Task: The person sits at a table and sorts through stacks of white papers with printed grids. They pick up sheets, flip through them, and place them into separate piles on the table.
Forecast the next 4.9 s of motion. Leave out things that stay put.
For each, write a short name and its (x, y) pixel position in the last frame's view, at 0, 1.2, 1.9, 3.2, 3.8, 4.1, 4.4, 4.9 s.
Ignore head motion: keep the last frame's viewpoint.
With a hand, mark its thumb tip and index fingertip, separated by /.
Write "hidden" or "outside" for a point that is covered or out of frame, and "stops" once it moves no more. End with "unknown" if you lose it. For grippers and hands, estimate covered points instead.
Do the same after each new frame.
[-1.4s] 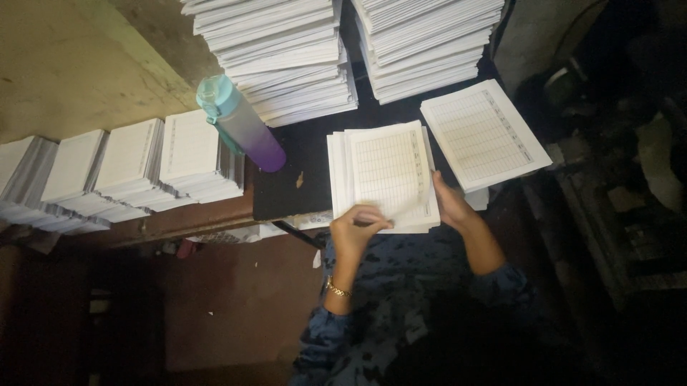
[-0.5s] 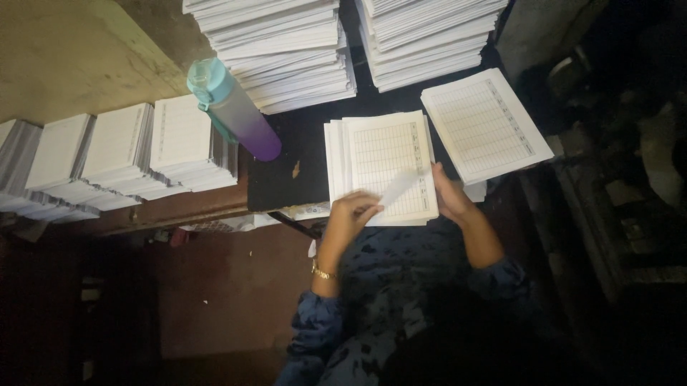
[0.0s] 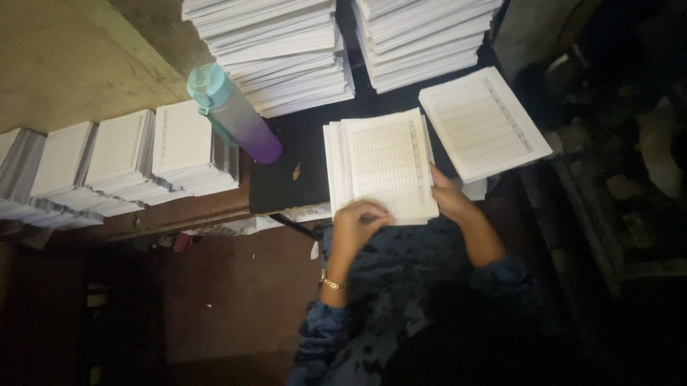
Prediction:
bundle of white grid-printed sheets: (391, 167) (389, 163) (393, 163) (393, 165) (458, 135) (399, 165) (393, 169) (392, 170)
left hand: (396, 219)/(390, 213) (434, 206)/(425, 204) (423, 203)/(420, 196) (408, 215)/(404, 184) (381, 222)/(377, 185) (407, 240)/(357, 176) (399, 233)/(396, 202) (384, 206)/(380, 206)
right hand: (416, 189)/(419, 158) (412, 188)/(416, 157) (413, 186)/(417, 157) (410, 189)/(417, 154) (480, 163)/(486, 129) (421, 188)/(427, 158) (411, 191)/(418, 158) (431, 168)/(420, 159)

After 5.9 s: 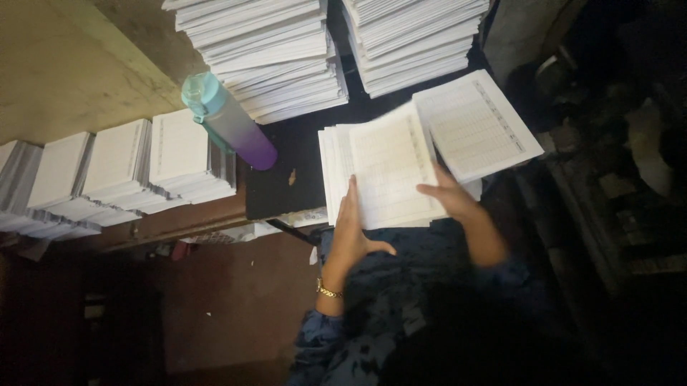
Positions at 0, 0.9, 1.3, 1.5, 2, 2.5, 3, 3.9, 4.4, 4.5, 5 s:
bundle of white grid-printed sheets: (395, 165) (385, 173) (386, 173) (385, 173) (386, 174) (386, 174) (388, 174) (401, 163) (385, 174) (385, 174) (395, 171)
left hand: (398, 255)/(356, 180) (392, 230)/(384, 209) (379, 214)/(378, 210) (384, 213)/(379, 211) (381, 209)/(372, 209) (383, 214)/(375, 209) (385, 210)/(373, 207) (406, 247)/(353, 181) (397, 233)/(387, 205) (395, 230)/(388, 209) (357, 217)/(360, 198)
right hand: (416, 188)/(423, 155) (429, 164)/(408, 160) (429, 164)/(410, 160) (429, 167)/(416, 164) (429, 164)/(409, 161) (423, 163)/(409, 159) (426, 168)/(412, 161) (421, 184)/(430, 150) (411, 185)/(412, 161) (414, 180)/(412, 162) (413, 194)/(418, 159)

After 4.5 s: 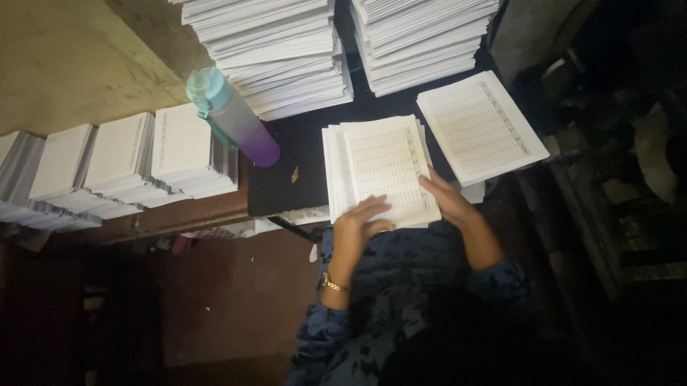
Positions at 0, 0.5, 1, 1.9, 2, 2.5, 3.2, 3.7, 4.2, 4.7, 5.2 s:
bundle of white grid-printed sheets: (389, 173) (399, 169) (422, 150) (389, 172) (390, 173) (421, 150) (392, 172) (391, 172) (454, 140) (397, 164) (400, 169)
left hand: (397, 228)/(391, 207) (359, 215)/(363, 196) (406, 249)/(359, 182) (393, 226)/(387, 205) (388, 220)/(385, 205) (349, 214)/(355, 204) (398, 234)/(385, 197) (383, 220)/(380, 191) (376, 219)/(377, 189) (400, 233)/(384, 195) (395, 225)/(389, 208)
right hand: (418, 179)/(416, 161) (417, 193)/(422, 158) (443, 182)/(451, 140) (421, 178)/(416, 162) (424, 173)/(414, 160) (446, 179)/(454, 146) (414, 192)/(419, 160) (428, 177)/(420, 162) (476, 173)/(486, 133) (416, 188)/(423, 154) (436, 163)/(424, 153)

